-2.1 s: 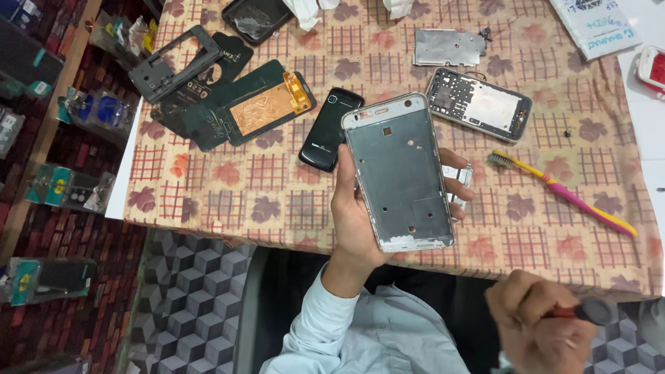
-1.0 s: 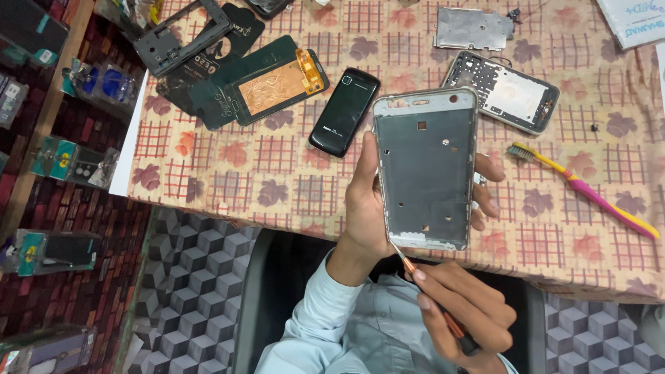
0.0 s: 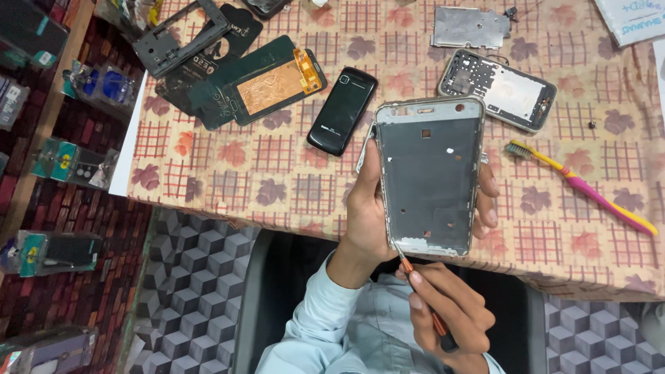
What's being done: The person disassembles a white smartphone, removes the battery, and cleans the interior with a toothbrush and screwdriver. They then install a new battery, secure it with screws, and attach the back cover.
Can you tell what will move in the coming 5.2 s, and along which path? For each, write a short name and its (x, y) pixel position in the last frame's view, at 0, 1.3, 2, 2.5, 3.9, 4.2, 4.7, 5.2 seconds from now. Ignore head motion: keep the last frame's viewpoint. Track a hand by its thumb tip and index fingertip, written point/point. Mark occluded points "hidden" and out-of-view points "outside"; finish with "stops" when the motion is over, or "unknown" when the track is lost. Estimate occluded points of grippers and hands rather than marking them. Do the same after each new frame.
white smartphone frame with grey plate: (429, 178) (430, 176) (430, 179) (437, 183) (448, 198) (449, 200) (454, 204) (448, 203)
orange and black screwdriver: (425, 297) (419, 294) (417, 292) (421, 293) (432, 290) (435, 272) (436, 271) (448, 288)
left hand: (364, 145)/(455, 158) (370, 146)/(427, 147) (372, 153)/(428, 148) (378, 157)/(433, 154) (392, 170)/(445, 168) (394, 175)/(449, 173) (398, 182)/(450, 182) (382, 181)/(438, 186)
right hand: (418, 284)/(415, 270) (410, 279)/(412, 266) (412, 276)/(414, 262) (414, 278)/(416, 261) (426, 272)/(427, 259) (426, 255)/(433, 242) (430, 255)/(438, 241) (440, 280)/(450, 259)

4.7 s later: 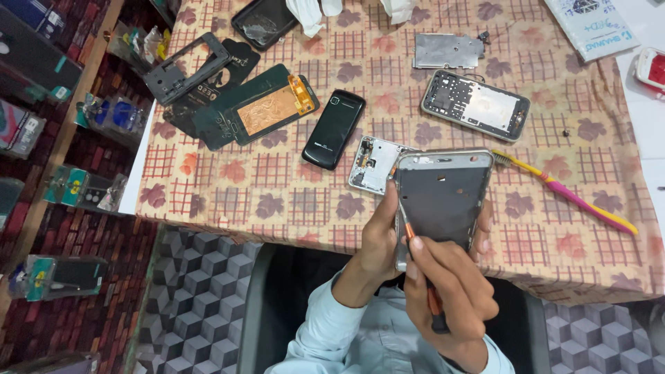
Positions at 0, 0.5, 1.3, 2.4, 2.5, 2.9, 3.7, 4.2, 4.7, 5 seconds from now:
white smartphone frame with grey plate: (441, 206) (434, 205) (424, 200) (400, 182) (399, 182) (397, 181) (392, 178) (336, 208) (325, 259) (343, 272)
orange and black screwdriver: (422, 266) (432, 280) (421, 285) (406, 293) (406, 293) (407, 295) (404, 294) (401, 293) (403, 291) (407, 277)
left hand: (387, 187)/(437, 186) (371, 187)/(424, 189) (363, 177)/(443, 182) (337, 156)/(432, 160) (336, 156)/(432, 158) (336, 157)/(431, 154) (332, 156)/(425, 153) (294, 265)/(322, 157) (328, 315)/(329, 198) (336, 352)/(294, 256)
right hand: (417, 251)/(422, 237) (425, 274)/(433, 253) (405, 274)/(420, 255) (398, 284)/(400, 268) (399, 283)/(400, 267) (401, 286)/(401, 268) (401, 281)/(398, 267) (396, 284)/(397, 267) (397, 285)/(398, 267) (404, 273)/(406, 256)

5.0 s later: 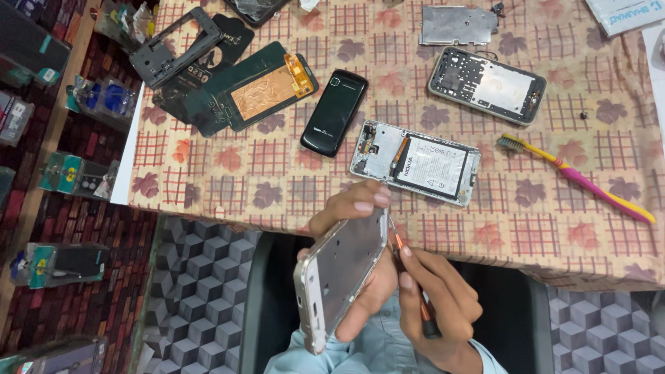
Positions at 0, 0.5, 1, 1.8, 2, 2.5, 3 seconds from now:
white smartphone frame with grey plate: (344, 270) (343, 270) (330, 253) (340, 243) (342, 229) (354, 192) (373, 186)
orange and black screwdriver: (412, 273) (413, 269) (411, 267) (417, 260) (423, 257) (441, 269) (449, 237)
left hand: (337, 351)/(292, 255) (327, 345)/(305, 238) (298, 324)/(342, 202) (301, 311)/(340, 194) (293, 285)/(339, 176) (288, 205)/(363, 146) (314, 179)/(391, 133)
right hand: (408, 268)/(411, 251) (410, 260)/(415, 244) (402, 259)/(412, 241) (408, 253)/(420, 235) (415, 249)/(425, 234) (429, 261)/(445, 243) (379, 273)/(431, 246)

